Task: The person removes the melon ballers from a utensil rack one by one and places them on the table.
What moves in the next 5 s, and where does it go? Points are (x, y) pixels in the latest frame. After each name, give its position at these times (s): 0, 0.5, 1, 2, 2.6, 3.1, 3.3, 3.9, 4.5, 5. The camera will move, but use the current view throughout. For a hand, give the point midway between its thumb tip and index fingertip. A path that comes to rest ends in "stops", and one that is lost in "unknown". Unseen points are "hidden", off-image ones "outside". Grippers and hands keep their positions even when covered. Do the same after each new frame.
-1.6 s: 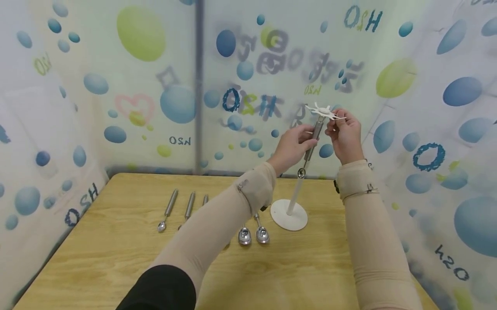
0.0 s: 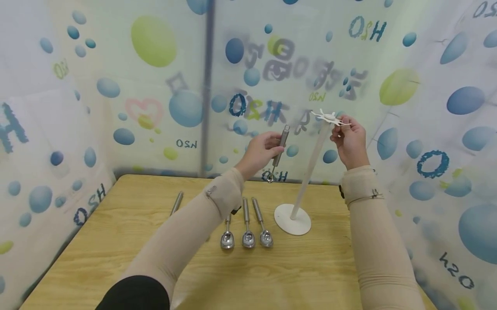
small steel melon baller: (279, 152) (264, 156) (254, 155) (232, 162) (220, 167) (217, 169) (215, 169) (208, 174) (197, 178) (185, 179)
left hand: (281, 143) (265, 145) (255, 146) (232, 154) (220, 158) (217, 160) (215, 161) (207, 165) (197, 168) (185, 170)

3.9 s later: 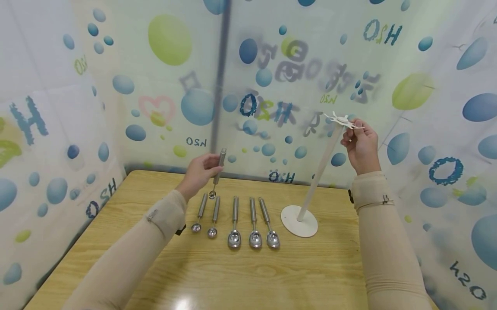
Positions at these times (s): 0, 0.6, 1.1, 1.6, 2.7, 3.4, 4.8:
small steel melon baller: (218, 172) (207, 176) (196, 177) (185, 181) (170, 187) (166, 194) (166, 204)
left hand: (218, 163) (208, 166) (196, 168) (185, 170) (170, 174) (165, 181) (166, 193)

